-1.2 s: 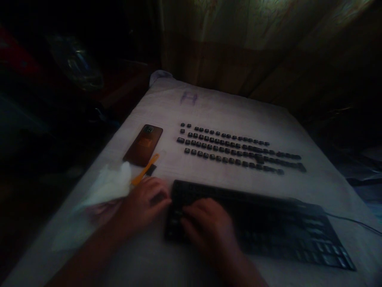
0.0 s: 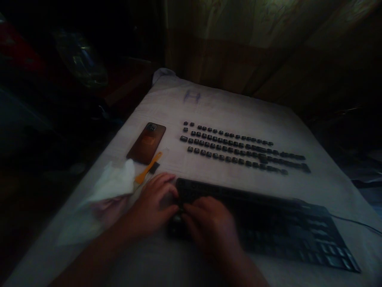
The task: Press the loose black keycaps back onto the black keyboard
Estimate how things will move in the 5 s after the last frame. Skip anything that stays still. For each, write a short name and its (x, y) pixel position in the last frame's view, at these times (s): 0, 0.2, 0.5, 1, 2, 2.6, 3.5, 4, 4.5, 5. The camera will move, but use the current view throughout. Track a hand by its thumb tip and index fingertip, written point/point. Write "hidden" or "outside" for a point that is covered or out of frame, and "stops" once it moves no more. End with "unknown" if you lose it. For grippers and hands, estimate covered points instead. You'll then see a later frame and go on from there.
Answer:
left hand: (173, 205)/(174, 201) (173, 205)/(174, 200) (172, 205)/(176, 199) (172, 205)/(177, 196) (172, 203)/(177, 194) (172, 205)/(180, 191) (173, 205)/(180, 192) (172, 205)/(180, 193) (171, 204)/(179, 193) (169, 207)/(178, 197)
right hand: (189, 213)/(183, 214) (189, 213)/(184, 214) (188, 211)/(183, 213) (187, 211)/(183, 211) (182, 210)/(185, 211) (187, 211)/(185, 214) (194, 221)/(183, 210) (191, 220)/(183, 211) (193, 223)/(185, 215) (193, 226)/(186, 221)

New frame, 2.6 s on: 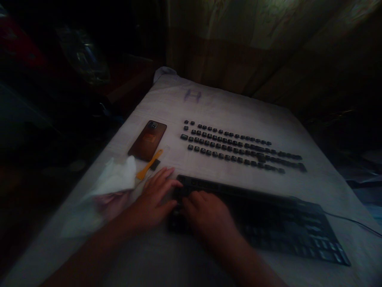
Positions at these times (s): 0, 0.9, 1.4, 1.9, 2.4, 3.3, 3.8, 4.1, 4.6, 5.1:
left hand: (172, 200)/(179, 188) (173, 200)/(180, 189) (172, 200)/(180, 190) (171, 200)/(179, 190) (169, 203)/(177, 193) (171, 201)/(178, 194) (172, 206)/(179, 194) (173, 201)/(179, 193) (174, 200)/(178, 193) (178, 208)/(179, 192)
right hand: (187, 206)/(184, 210) (193, 216)/(183, 205) (191, 214)/(182, 206) (193, 218)/(184, 210) (193, 220)/(185, 216) (192, 215)/(184, 208) (192, 223)/(184, 219) (193, 227)/(184, 224) (248, 226)/(239, 220) (241, 224)/(234, 219)

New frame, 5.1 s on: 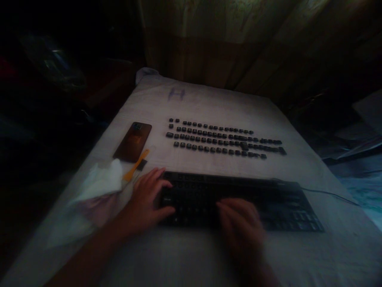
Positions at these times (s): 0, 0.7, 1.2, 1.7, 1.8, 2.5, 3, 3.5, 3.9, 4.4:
left hand: (167, 204)/(168, 189) (166, 205)/(169, 190) (161, 198)/(167, 190) (163, 201)/(167, 190) (163, 203)/(168, 190) (160, 195)/(163, 188) (157, 201)/(162, 200) (155, 186)/(161, 188) (155, 182)/(162, 182) (156, 184)/(163, 184)
right hand: (224, 209)/(217, 205) (221, 209)/(215, 206) (221, 209)/(215, 206) (221, 210)/(214, 206) (221, 210)/(214, 206) (202, 211)/(195, 208) (178, 212)/(176, 213) (195, 167)/(190, 168) (184, 147)/(182, 149) (176, 146)/(177, 146)

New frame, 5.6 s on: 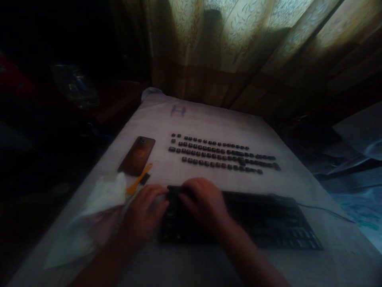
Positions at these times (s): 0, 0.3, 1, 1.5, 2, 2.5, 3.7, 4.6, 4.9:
small black keycap: (178, 191) (185, 223) (184, 224) (187, 214) (182, 215) (182, 217) (184, 221) stops
left hand: (165, 202)/(168, 195) (184, 228)/(182, 225) (179, 224)/(177, 235) (167, 205)/(166, 212) (168, 211)/(172, 212) (176, 217)/(179, 216) (177, 227)/(182, 221) stops
right hand: (182, 191)/(181, 189) (191, 222)/(188, 220) (190, 227)/(185, 224) (192, 219)/(187, 214) (189, 217)/(183, 215) (189, 217)/(184, 220) (189, 226)/(184, 222) (191, 223)/(185, 223) (187, 226)/(184, 222)

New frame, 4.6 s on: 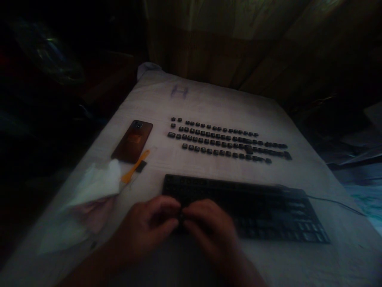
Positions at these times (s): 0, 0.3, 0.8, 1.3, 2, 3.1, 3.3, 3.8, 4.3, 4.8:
small black keycap: (181, 215) (181, 215) (181, 212) (179, 207) stops
left hand: (172, 220)/(179, 212) (173, 218)/(181, 212) (173, 216)/(179, 208) (165, 212)/(175, 209) (164, 217)/(178, 211) (165, 216)/(177, 211) (165, 215)/(177, 210) (164, 215)/(177, 210) (166, 213)/(175, 210) (167, 214)/(176, 210)
right hand: (189, 218)/(181, 217) (184, 220)/(180, 216) (188, 216)/(182, 211) (187, 211)/(181, 205) (185, 209)/(178, 205) (186, 206)/(180, 209) (187, 204)/(181, 207) (186, 204)/(181, 209) stops

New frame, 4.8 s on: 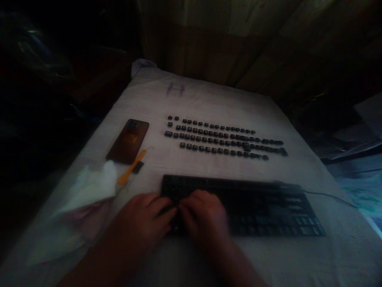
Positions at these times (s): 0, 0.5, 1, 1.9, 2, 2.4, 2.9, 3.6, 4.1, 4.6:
small black keycap: (182, 145) (182, 145) (182, 145) (182, 145) (182, 145) (182, 145) (178, 147) (201, 210) (196, 220) (200, 212)
left hand: (166, 215)/(176, 211) (166, 214)/(177, 211) (169, 216)/(177, 210) (161, 217)/(172, 199) (166, 193)/(171, 184) (178, 148)/(176, 140) (179, 150)/(177, 146) (188, 214)/(193, 208) (191, 222)/(195, 214) (178, 207)/(180, 202)
right hand: (184, 205)/(180, 211) (188, 202)/(183, 206) (200, 195)/(194, 198) (242, 183)/(231, 180) (244, 184)/(232, 181) (256, 189)/(239, 185) (253, 190)/(237, 188) (213, 218)/(202, 210) (204, 222)/(197, 218) (204, 212)/(199, 210)

